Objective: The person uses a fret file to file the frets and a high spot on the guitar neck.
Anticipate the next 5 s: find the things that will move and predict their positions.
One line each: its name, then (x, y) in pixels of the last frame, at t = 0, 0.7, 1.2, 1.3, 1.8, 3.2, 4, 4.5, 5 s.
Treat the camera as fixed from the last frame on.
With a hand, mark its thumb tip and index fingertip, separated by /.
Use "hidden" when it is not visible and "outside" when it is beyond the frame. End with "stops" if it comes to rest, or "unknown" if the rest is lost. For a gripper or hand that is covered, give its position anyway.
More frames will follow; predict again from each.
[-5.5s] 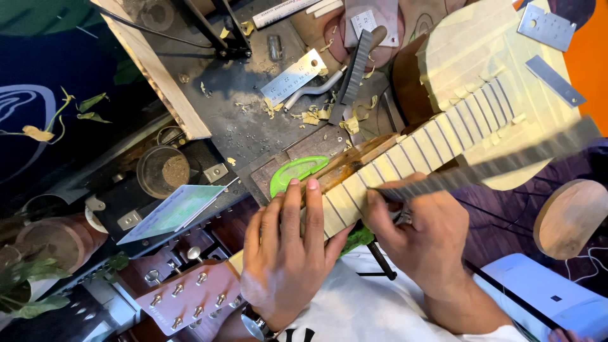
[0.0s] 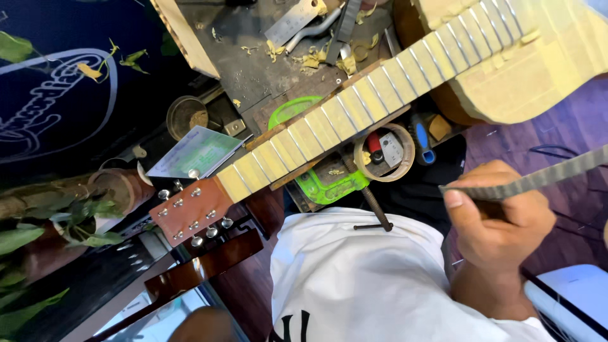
fret file with long grey sandpaper strip: (527, 182) (374, 217) (384, 193) (385, 194) (374, 215) (398, 243) (385, 228) (433, 232) (438, 257)
left hand: (261, 280)/(274, 278) (375, 199)/(383, 170) (361, 197)/(381, 186) (363, 202)/(380, 192) (364, 229)/(380, 231) (362, 224)/(379, 217) (358, 237)/(383, 202) (356, 235)/(367, 227) (337, 238)/(347, 233)
right hand: (452, 184)/(459, 186) (386, 189)/(378, 176) (376, 194)/(368, 190) (378, 190)/(372, 191) (384, 228)/(388, 206) (403, 232)/(400, 227) (401, 207)/(398, 209) (385, 244)/(387, 224) (362, 249)/(369, 229)

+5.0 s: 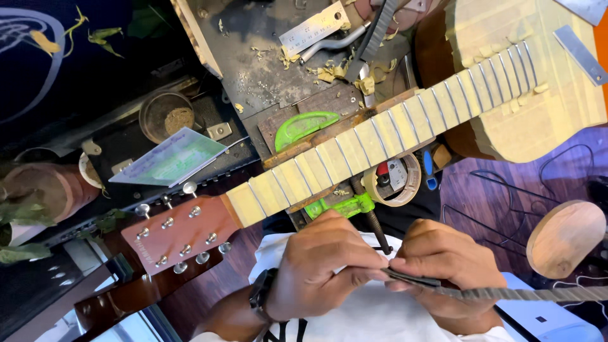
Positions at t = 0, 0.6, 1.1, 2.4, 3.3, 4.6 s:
fret file with long grey sandpaper strip: (485, 294) (489, 193) (472, 165) (467, 152) (471, 154) (461, 118)
left hand: (378, 272)/(384, 266) (358, 189)/(323, 130) (348, 179)/(321, 130) (345, 179)/(320, 130) stops
right hand: (387, 279)/(397, 258) (380, 193)/(390, 188) (376, 170)/(383, 179) (367, 142)/(379, 155) (368, 146)/(380, 161) (364, 138)/(378, 157)

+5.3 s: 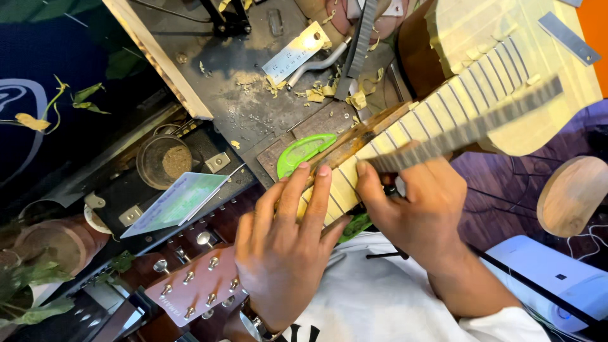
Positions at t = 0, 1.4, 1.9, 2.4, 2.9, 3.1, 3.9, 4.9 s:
fret file with long grey sandpaper strip: (465, 133) (486, 175) (461, 142) (472, 128) (494, 191) (456, 97) (481, 166) (498, 192)
right hand: (371, 166)/(388, 183) (375, 167)/(393, 187) (372, 161)/(393, 186) (367, 161)/(393, 184) (367, 169)/(386, 186) (362, 157)/(389, 188) (369, 170)/(397, 195) (394, 190)/(406, 198)

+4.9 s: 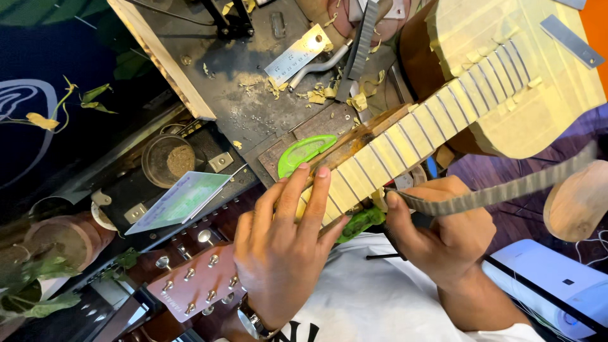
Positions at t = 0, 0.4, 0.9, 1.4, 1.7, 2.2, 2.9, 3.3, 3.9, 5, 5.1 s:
fret file with long grey sandpaper strip: (494, 195) (492, 200) (421, 111) (476, 145) (446, 97) (486, 180) (503, 179) (490, 186) (499, 177) (491, 169) (486, 176)
right hand: (391, 191)/(402, 200) (381, 193)/(390, 191) (357, 164)/(364, 170) (364, 174)/(375, 187) (356, 166)/(386, 194) (366, 182)/(383, 190) (395, 194)/(399, 190) (379, 192)/(388, 198) (396, 191)/(402, 192) (381, 179)/(387, 183) (381, 186)/(388, 189)

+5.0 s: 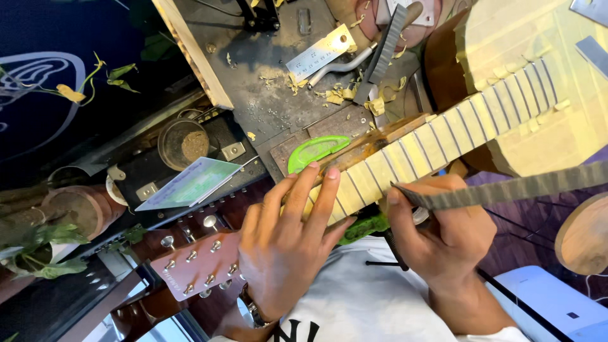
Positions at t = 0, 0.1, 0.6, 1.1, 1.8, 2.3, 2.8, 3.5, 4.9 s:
fret file with long grey sandpaper strip: (503, 190) (498, 197) (496, 213) (470, 134) (499, 208) (481, 172) (474, 172) (467, 224) (474, 166)
right hand: (389, 187)/(396, 192) (389, 195)/(395, 198) (380, 193)/(388, 196) (372, 172)/(391, 193) (375, 193)/(389, 197) (378, 194)/(386, 194) (374, 190)/(384, 194) (379, 198)/(382, 202) (393, 200)/(396, 197)

